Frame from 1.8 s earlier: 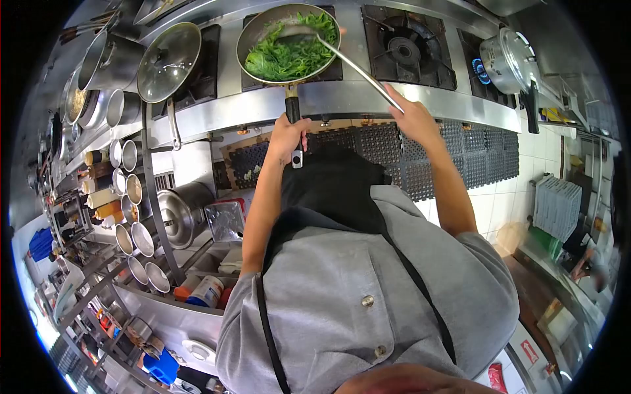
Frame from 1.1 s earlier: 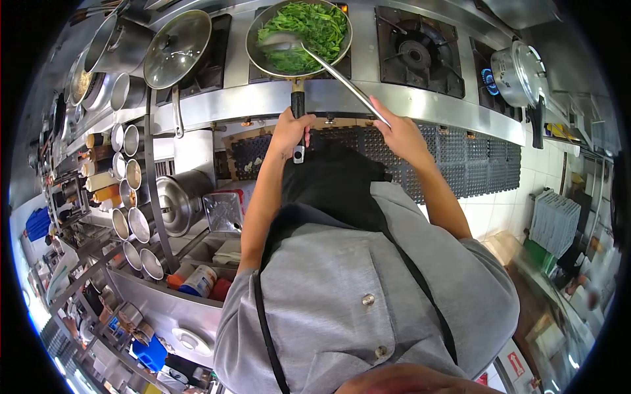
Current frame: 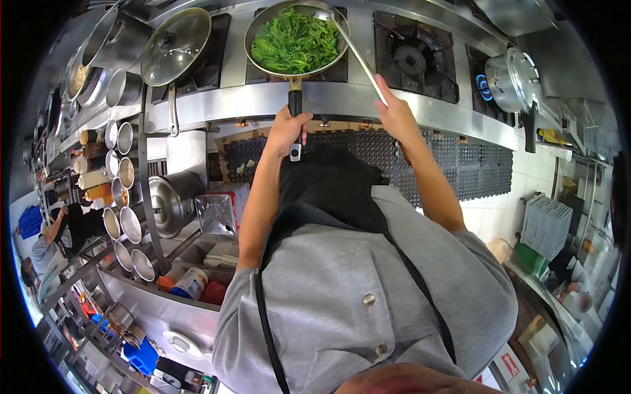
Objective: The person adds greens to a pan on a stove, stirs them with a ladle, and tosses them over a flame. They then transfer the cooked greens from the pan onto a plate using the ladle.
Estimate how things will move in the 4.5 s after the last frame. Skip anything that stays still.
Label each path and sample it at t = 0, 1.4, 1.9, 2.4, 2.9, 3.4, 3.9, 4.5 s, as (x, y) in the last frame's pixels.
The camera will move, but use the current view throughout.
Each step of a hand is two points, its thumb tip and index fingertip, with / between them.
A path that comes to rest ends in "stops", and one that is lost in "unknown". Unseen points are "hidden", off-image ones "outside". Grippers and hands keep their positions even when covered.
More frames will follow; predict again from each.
long metal ladle: (361, 59) (329, 73) (337, 69) (336, 77) (344, 73) (351, 79) (352, 84) (376, 70)
leafy greens: (295, 41) (302, 37) (300, 38) (307, 34) (304, 39) (295, 41) (296, 39) (302, 45)
left hand: (311, 112)/(305, 113) (310, 109)/(304, 111) (313, 108)/(307, 110) (315, 106)/(308, 110) (314, 108)/(307, 111) (315, 108)/(308, 111) (315, 105)/(308, 107) (316, 127)/(311, 137)
right hand: (378, 105)/(379, 77) (367, 118)/(364, 92) (361, 118)/(360, 93) (367, 117)/(366, 91) (371, 114)/(368, 85) (368, 128)/(374, 121) (369, 129)/(376, 123) (385, 117)/(393, 113)

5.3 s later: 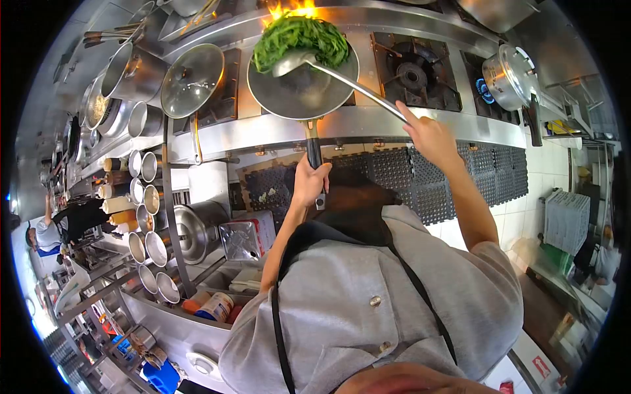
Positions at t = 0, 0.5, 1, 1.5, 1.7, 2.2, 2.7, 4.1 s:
long metal ladle: (357, 87) (362, 95) (356, 102) (368, 107) (381, 99) (367, 85) (369, 94) (360, 97)
leafy greens: (300, 42) (306, 42) (308, 75) (305, 76) (302, 79) (299, 44) (303, 49) (310, 63)
left hand: (329, 159)/(323, 157) (335, 156)/(330, 155) (336, 144)/(331, 145) (330, 144)/(327, 144) (325, 154)/(326, 151) (326, 153)/(323, 150) (329, 152)/(326, 150) (320, 143)/(320, 137)
right hand: (409, 127)/(403, 103) (414, 140)/(407, 113) (392, 145)/(390, 121) (412, 139)/(402, 114) (441, 134)/(428, 110) (427, 122)/(413, 95) (422, 137)/(413, 109) (390, 117)/(384, 102)

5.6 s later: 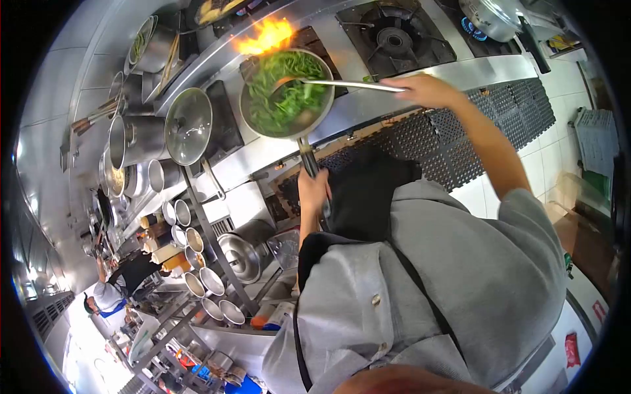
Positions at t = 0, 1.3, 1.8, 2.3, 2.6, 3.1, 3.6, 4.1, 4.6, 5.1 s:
frying pan with black handle: (287, 94) (286, 84) (289, 102) (288, 95) (291, 96) (278, 98) (265, 87) (281, 85) (288, 87) (289, 99)
long metal ladle: (355, 85) (348, 72) (367, 74) (353, 78) (349, 74) (358, 74) (335, 80) (334, 93) (343, 84) (371, 78)
leafy greens: (286, 92) (289, 92) (292, 110) (287, 97) (290, 98) (280, 105) (257, 81) (281, 82) (293, 92) (294, 104)
left hand: (323, 161)/(322, 164) (326, 156)/(324, 163) (323, 165)/(323, 175) (317, 157)/(323, 170) (319, 158)/(324, 170) (312, 170)/(309, 171) (318, 155)/(315, 158) (329, 149)/(326, 152) (327, 160)/(328, 169) (323, 158)/(326, 165)
right hand: (392, 92)/(378, 77) (394, 85)/(380, 70) (401, 78)/(387, 66) (388, 80)/(374, 67) (385, 78)/(373, 67) (397, 74)/(376, 62) (383, 89)/(362, 70) (388, 110)/(374, 90) (386, 98)/(372, 82) (397, 87)/(382, 74)

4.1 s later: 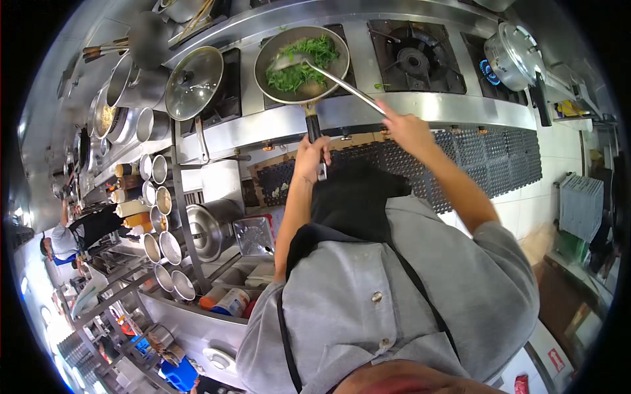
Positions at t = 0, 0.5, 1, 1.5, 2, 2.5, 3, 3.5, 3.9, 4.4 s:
frying pan with black handle: (302, 65) (306, 69) (305, 79) (307, 84) (304, 64) (305, 69) (305, 88) (302, 68) (303, 91) (306, 70)
long metal ladle: (348, 87) (359, 81) (386, 84) (379, 86) (358, 80) (370, 76) (383, 82) (362, 79) (385, 80) (367, 85)
leafy greens: (303, 62) (310, 75) (308, 86) (305, 82) (309, 62) (308, 79) (307, 87) (300, 62) (309, 99) (312, 63)
left hand: (327, 138)/(324, 140) (322, 148)/(320, 156) (320, 144)/(321, 152) (318, 156)/(319, 162) (320, 137)/(318, 146) (318, 146)/(316, 155) (315, 153)/(312, 162) (315, 147)/(312, 155) (311, 162)/(310, 167) (319, 145)/(314, 154)
right hand: (393, 117)/(386, 95) (395, 105)/(386, 88) (408, 99)/(397, 84) (405, 97)/(396, 83) (399, 97)/(390, 81) (403, 94)/(395, 78) (408, 95)/(398, 83) (399, 94)/(389, 81) (410, 94)/(400, 78) (395, 97)/(384, 81)

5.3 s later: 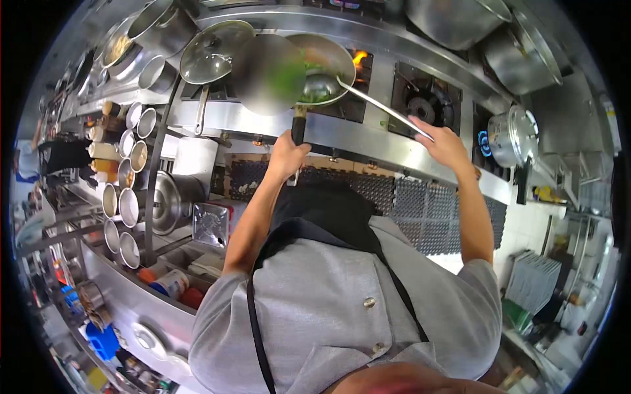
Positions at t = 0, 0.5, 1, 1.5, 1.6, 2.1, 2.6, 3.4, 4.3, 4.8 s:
frying pan with black handle: (308, 70) (321, 69) (328, 73) (319, 96) (323, 77) (315, 98) (326, 76) (321, 99) (318, 74) (325, 78)
long metal ladle: (385, 108) (377, 106) (373, 113) (389, 126) (376, 110) (387, 127) (365, 109) (389, 119) (374, 96) (376, 110)
leafy greens: (296, 81) (311, 60) (323, 81) (317, 100) (325, 88) (314, 96) (327, 76) (321, 109) (321, 55) (327, 54)
left hand: (306, 150)/(303, 146) (320, 153)/(315, 147) (330, 149)/(326, 144) (312, 169)/(313, 166) (318, 156)/(318, 154) (313, 174)/(316, 163) (318, 155)/(317, 152) (307, 169)/(310, 163) (318, 165)/(315, 160) (321, 170)/(319, 161)
right hand: (419, 136)/(413, 115) (409, 145)/(404, 120) (399, 157)/(399, 134) (411, 155)/(409, 135) (404, 150)/(402, 132) (413, 149)/(411, 131) (398, 143)/(397, 124) (412, 148)/(412, 130) (411, 139)/(407, 116) (410, 151)/(408, 130)

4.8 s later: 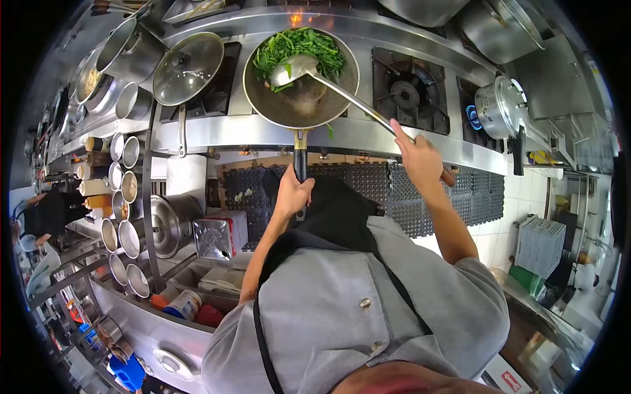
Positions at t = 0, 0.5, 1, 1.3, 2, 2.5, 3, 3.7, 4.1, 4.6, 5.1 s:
frying pan with black handle: (301, 79) (304, 77) (304, 77) (303, 82) (304, 84) (306, 82) (306, 82) (307, 81) (307, 80) (303, 105) (299, 98)
long metal ladle: (359, 103) (337, 119) (345, 110) (372, 119) (353, 102) (346, 108) (360, 108) (340, 101) (344, 101) (366, 128) (367, 131)
leafy greens: (299, 53) (306, 77) (302, 79) (300, 87) (302, 91) (303, 87) (304, 89) (304, 89) (311, 86) (310, 111) (294, 87)
left hand: (311, 173)/(308, 164) (310, 158)/(305, 157) (310, 145)/(306, 150) (311, 153)/(306, 159) (312, 153)/(307, 158) (311, 153)/(306, 159) (313, 153)/(309, 158) (314, 152)/(310, 157) (315, 149)/(310, 154) (314, 181)/(312, 177) (313, 183)/(308, 180)
right hand: (399, 141)/(394, 120) (360, 133)/(347, 132) (374, 146)/(376, 134) (391, 154)/(392, 131) (374, 144)/(376, 122) (373, 148)/(373, 126) (386, 148)/(386, 125) (368, 139)/(369, 115) (373, 136)/(368, 113) (412, 159)/(401, 136) (410, 162)/(400, 136)

